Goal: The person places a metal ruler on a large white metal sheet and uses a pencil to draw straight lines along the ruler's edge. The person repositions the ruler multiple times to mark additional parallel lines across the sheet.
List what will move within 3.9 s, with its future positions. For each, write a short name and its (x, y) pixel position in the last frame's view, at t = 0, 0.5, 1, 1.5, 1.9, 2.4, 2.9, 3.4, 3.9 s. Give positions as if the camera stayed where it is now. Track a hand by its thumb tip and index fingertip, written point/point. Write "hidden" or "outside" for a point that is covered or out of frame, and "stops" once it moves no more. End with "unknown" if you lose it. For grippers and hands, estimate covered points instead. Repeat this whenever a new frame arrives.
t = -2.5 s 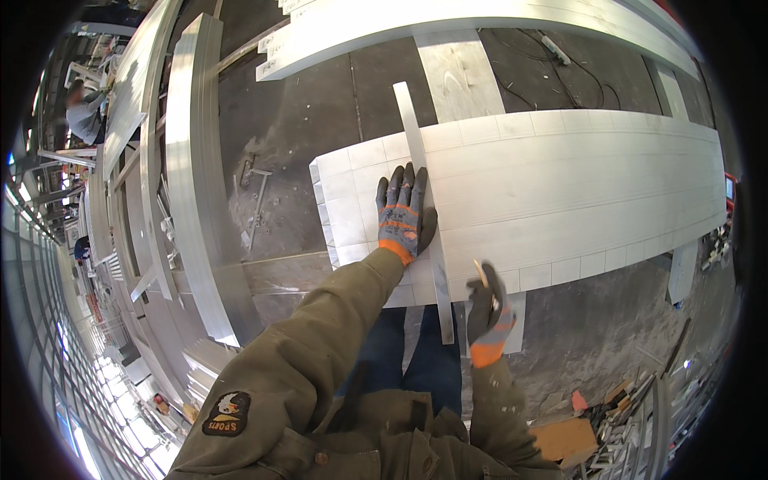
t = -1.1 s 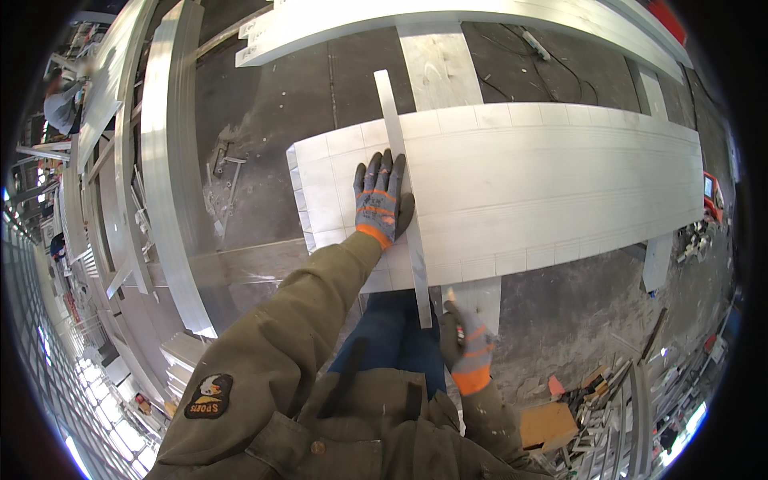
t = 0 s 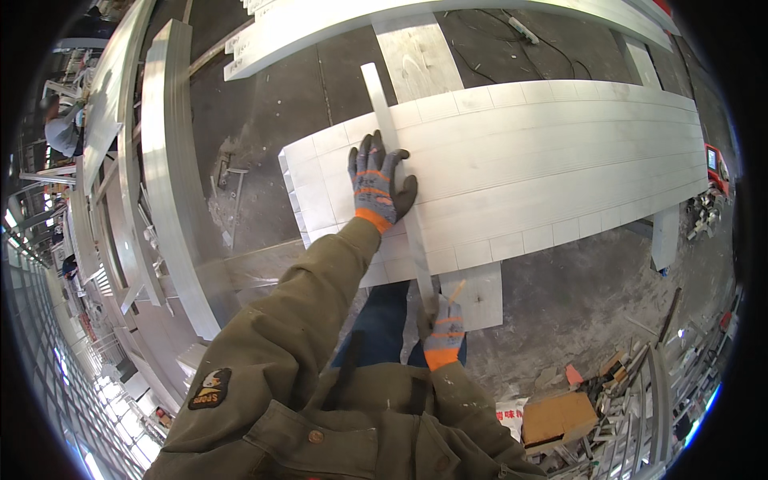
wooden pencil: (455, 293) (471, 290) stops
left hand: (408, 179)/(404, 155) (424, 178)/(407, 134) (417, 177)/(398, 136) stops
right hand: (427, 319)/(439, 296) (450, 314)/(456, 291) (445, 312)/(453, 293) (442, 311)/(452, 294) (436, 316)/(447, 294) (436, 312)/(449, 296) (437, 312)/(450, 294) stops

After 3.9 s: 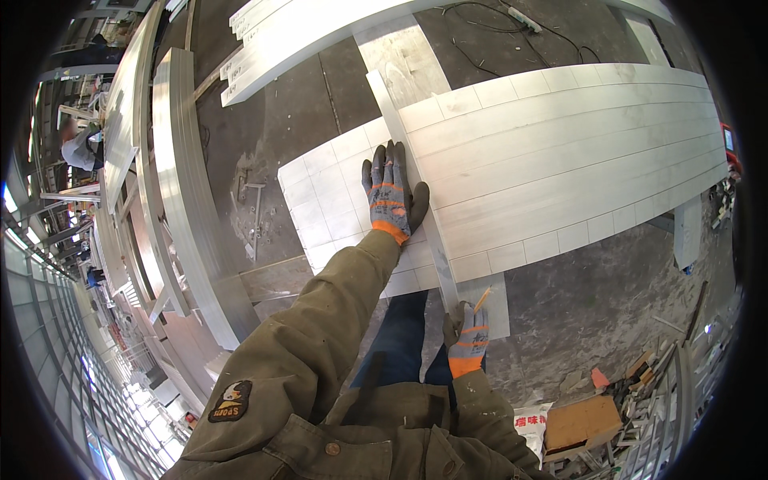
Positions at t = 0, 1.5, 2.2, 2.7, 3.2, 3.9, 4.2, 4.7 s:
wooden pencil: (481, 301) (464, 296) (464, 295) (464, 296) (474, 275) (423, 147) (433, 187) (464, 290)
right hand: (456, 325)/(464, 304) (446, 310)/(455, 296) (450, 312)/(453, 294) (446, 309)/(452, 294) (463, 281)/(468, 261) (425, 150)/(422, 140) (438, 191)/(433, 179) (467, 309)/(466, 289)

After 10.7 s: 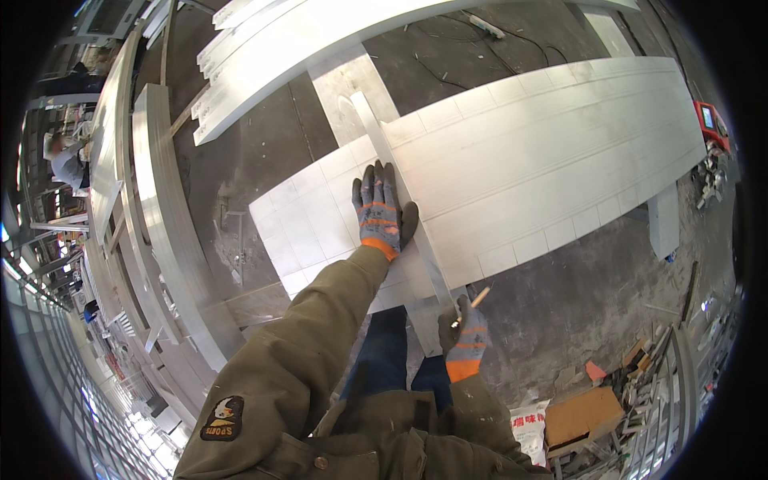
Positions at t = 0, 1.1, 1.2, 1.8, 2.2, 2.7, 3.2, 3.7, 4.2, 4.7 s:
long metal ruler: (409, 209) (413, 202) (413, 202) (412, 209) (432, 200) (438, 201) (430, 199) (431, 194) (436, 193) (436, 199)
wooden pencil: (476, 301) (427, 203) (430, 210) (483, 307) (488, 298) (498, 286) (492, 292) stops
left hand: (409, 203)/(384, 167) (418, 210)/(391, 168) (416, 209)/(390, 167) (409, 201)/(385, 163) (429, 192)/(414, 151) (426, 173)/(406, 139) (421, 173)/(402, 140) (426, 174)/(406, 140) stops
right hand: (449, 316)/(460, 296) (435, 208)/(428, 197) (440, 220)/(433, 208) (463, 322)/(470, 306) (463, 323)/(476, 302) (479, 315)/(490, 295) (470, 319)/(483, 297) stops

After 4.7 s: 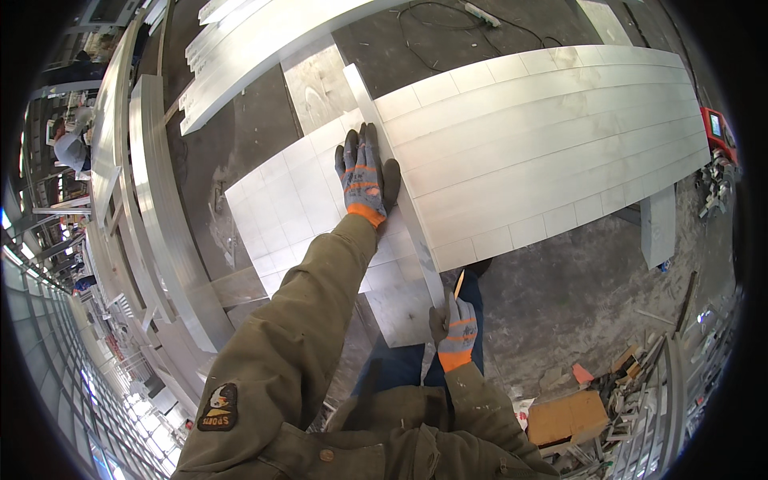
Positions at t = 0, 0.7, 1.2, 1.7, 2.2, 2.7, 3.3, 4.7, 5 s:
wooden pencil: (458, 286) (461, 285) (462, 285) (463, 284) (462, 285) (462, 285) (462, 285) (420, 174) (442, 240)
right hand: (434, 313)/(449, 294) (439, 313)/(452, 292) (439, 311)/(451, 291) (439, 311)/(451, 292) (441, 313)/(452, 291) (437, 312)/(451, 292) (440, 314)/(452, 292) (436, 195)/(425, 172) (461, 266)/(450, 242)

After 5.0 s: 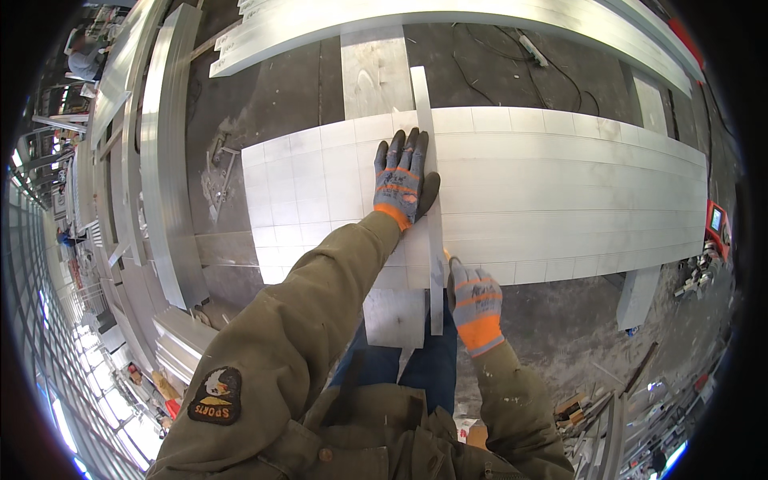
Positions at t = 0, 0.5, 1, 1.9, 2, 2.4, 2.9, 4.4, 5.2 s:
long metal ruler: (433, 196) (427, 199) (451, 201) (452, 202) (452, 201) (444, 195) (452, 197) stops
wooden pencil: (449, 257) (450, 301) (465, 306) (470, 302) stops
left hand: (432, 175)/(420, 134) (428, 172)/(416, 131) (450, 175)/(441, 133) (456, 181)/(446, 140) (455, 181)/(446, 140) unknown
right hand: (460, 286)/(455, 260) (424, 319)/(436, 307) (445, 326)/(455, 310) (449, 321)/(462, 307) (445, 323)/(458, 307) (447, 319)/(459, 308) stops

